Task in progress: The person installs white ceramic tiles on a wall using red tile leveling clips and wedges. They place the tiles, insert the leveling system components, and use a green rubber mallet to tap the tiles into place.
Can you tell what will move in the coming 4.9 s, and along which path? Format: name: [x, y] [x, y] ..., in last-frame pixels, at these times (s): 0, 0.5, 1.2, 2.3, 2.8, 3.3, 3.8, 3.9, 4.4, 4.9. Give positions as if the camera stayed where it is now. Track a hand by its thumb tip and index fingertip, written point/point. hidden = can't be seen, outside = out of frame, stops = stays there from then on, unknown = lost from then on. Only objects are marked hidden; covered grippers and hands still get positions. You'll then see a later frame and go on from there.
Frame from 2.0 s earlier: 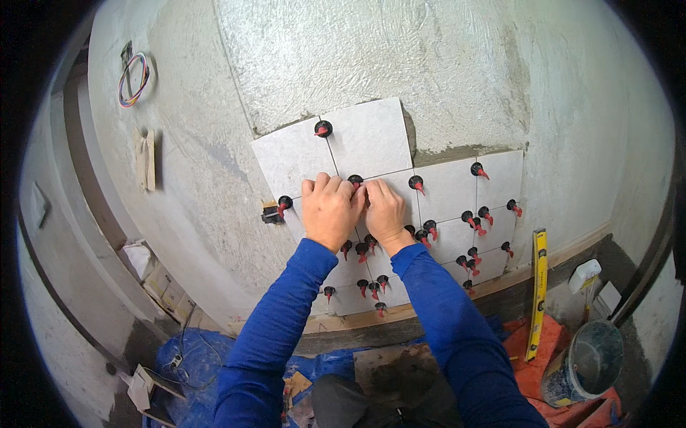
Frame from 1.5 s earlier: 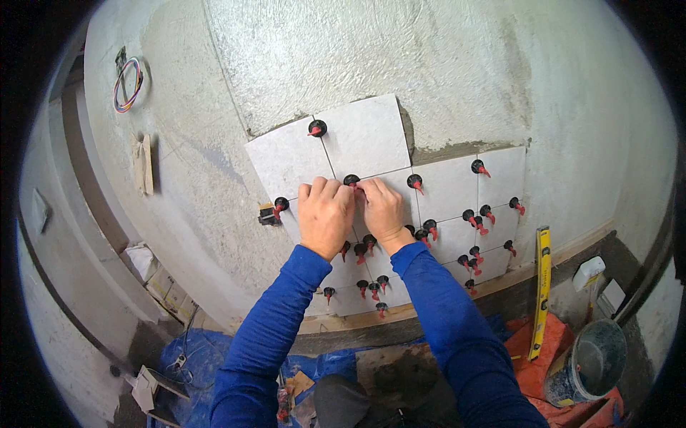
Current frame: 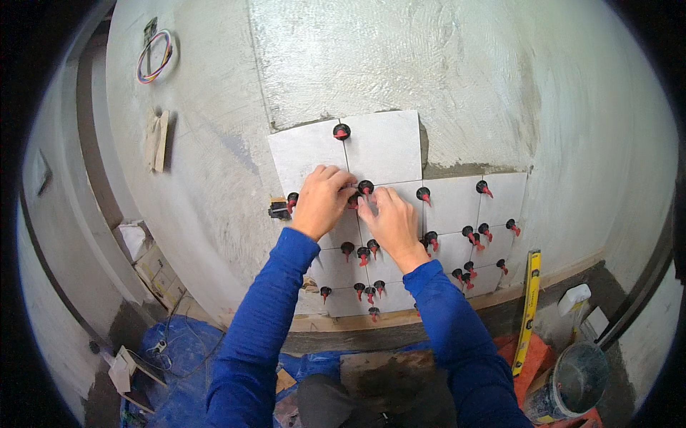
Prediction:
left hand: [351, 191]/[351, 183] [359, 190]/[357, 190] [370, 208]/[361, 192] [374, 194]/[372, 186] [369, 214]/[357, 203] [368, 191]/[379, 187] [376, 190]/[374, 186] [376, 190]/[375, 186] [378, 189]/[373, 191] [362, 226]/[373, 235]
right hand: [364, 201]/[373, 199] [367, 195]/[375, 197] [370, 192]/[379, 194] [370, 196]/[377, 193] [374, 192]/[387, 193] [380, 177]/[385, 190] [379, 181]/[378, 189] [380, 180]/[378, 188] [383, 182]/[380, 189] [402, 190]/[398, 197]

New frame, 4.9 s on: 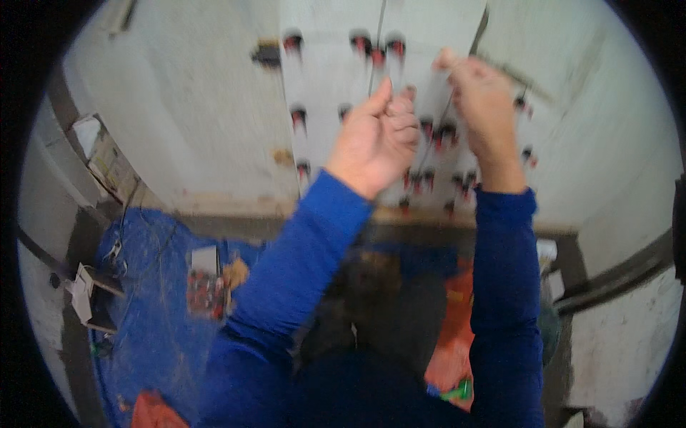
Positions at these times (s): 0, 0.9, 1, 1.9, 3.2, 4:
black and red tile leveling clip: hidden [357, 263] [361, 259] [381, 228] [481, 79] [465, 67]
left hand: [378, 90]/[394, 104] [234, 313]/[247, 319] [255, 305]/[267, 309] [366, 234]/[362, 221] [326, 258]/[322, 250] [291, 278]/[290, 276]
right hand: [450, 61]/[437, 69] [364, 267]/[367, 269] [365, 257]/[366, 257] [393, 235]/[392, 230] [490, 94]/[494, 88] [472, 76]/[476, 72]

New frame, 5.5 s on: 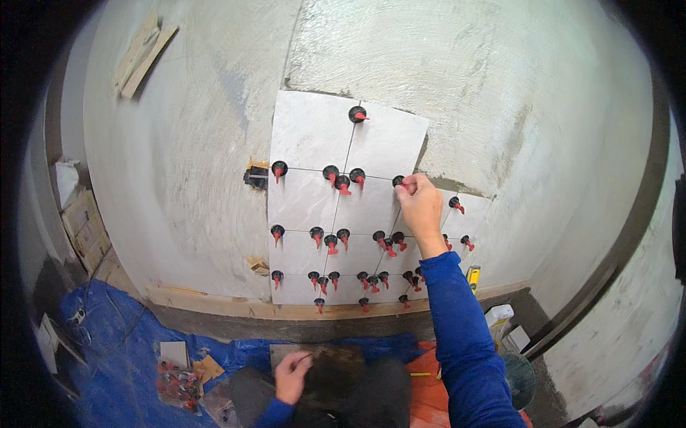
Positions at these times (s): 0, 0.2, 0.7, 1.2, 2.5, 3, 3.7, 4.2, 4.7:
left hand: [309, 361]/[309, 356] [361, 290]/[359, 282] [394, 201]/[392, 181] [388, 192]/[388, 177] [390, 190]/[384, 181] [389, 192]/[395, 175] [380, 187]/[383, 173] [380, 191]/[388, 173] [323, 119]/[333, 93]
right hand: [400, 187]/[406, 184] [400, 190]/[404, 185] [400, 186]/[407, 178] [398, 186]/[405, 176] [398, 184]/[403, 171] [398, 184]/[404, 171] [415, 201]/[414, 190] [415, 197]/[417, 180] [424, 168]/[429, 146]

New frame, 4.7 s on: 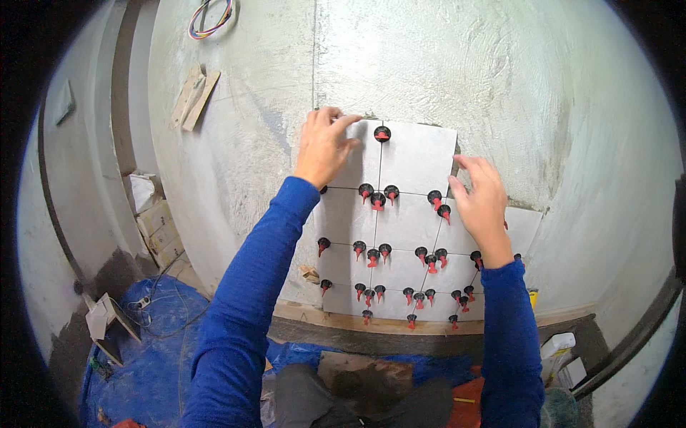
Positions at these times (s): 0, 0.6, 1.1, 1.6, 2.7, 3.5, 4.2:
left hand: [355, 141]/[358, 116] [374, 148]/[384, 119] [377, 145]/[383, 118] [376, 146]/[383, 114] [284, 156]/[278, 148] [358, 167]/[357, 131] [379, 164]/[386, 119]
right hand: [456, 181]/[458, 157] [438, 158]/[433, 124] [439, 160]/[434, 124] [437, 165]/[434, 123] [446, 170]/[442, 124] [411, 171]/[425, 124] [412, 167]/[421, 123]

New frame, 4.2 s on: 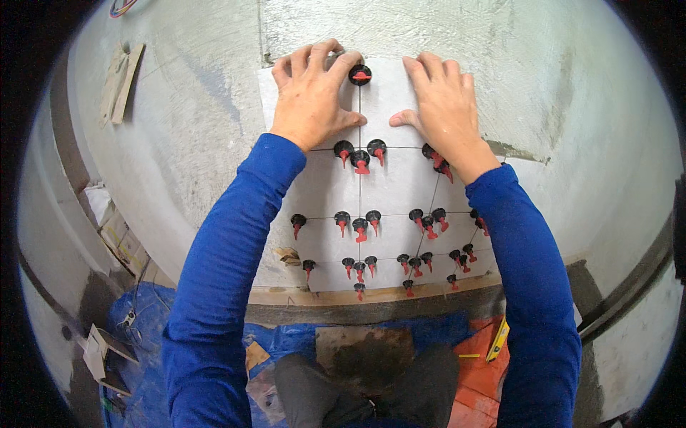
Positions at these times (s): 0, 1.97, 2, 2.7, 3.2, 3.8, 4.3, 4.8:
black and red tile leveling clip: [443, 167] hidden hidden [444, 165] [422, 159] [423, 165] [422, 166] [430, 166]
left hand: [355, 114]/[361, 57] [415, 152]/[422, 150] [414, 151]/[422, 149] [405, 154]/[412, 171] [420, 139]/[425, 147] [412, 140]/[399, 148] [418, 143]/[400, 145] [451, 165]/[425, 172]
right hand: [397, 115]/[407, 60] [421, 160]/[426, 165] [421, 159]/[427, 164] [443, 171]/[452, 175] [429, 162]/[430, 157] [433, 163]/[431, 161] [431, 160]/[430, 165] [450, 169]/[457, 163]

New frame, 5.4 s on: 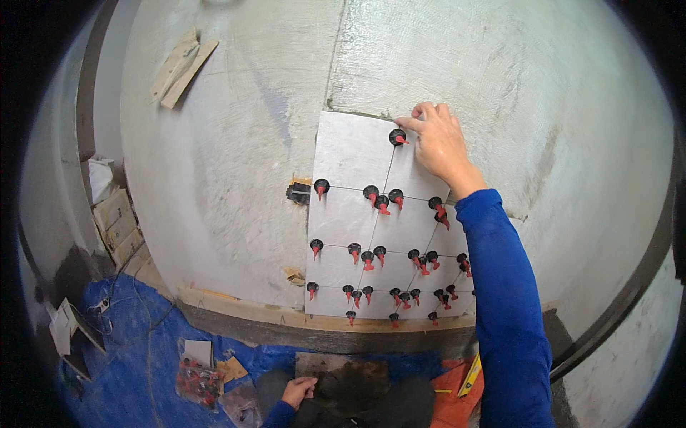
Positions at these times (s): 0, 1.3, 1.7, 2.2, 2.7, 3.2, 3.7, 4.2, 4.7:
green rubber mallet: hidden outside outside [535, 154] [460, 100] [455, 113] [456, 120] [454, 118] [459, 96]
left hand: [315, 381]/[317, 380] [280, 376]/[285, 377] [297, 371]/[304, 371] [285, 372]/[293, 371] [278, 373]/[285, 372] stops
right hand: [423, 136]/[400, 121] outside outside [534, 232]/[553, 196] [507, 150]/[496, 115] [502, 149]/[487, 120] [506, 153]/[487, 123] [504, 153]/[485, 123] [513, 143]/[488, 113]

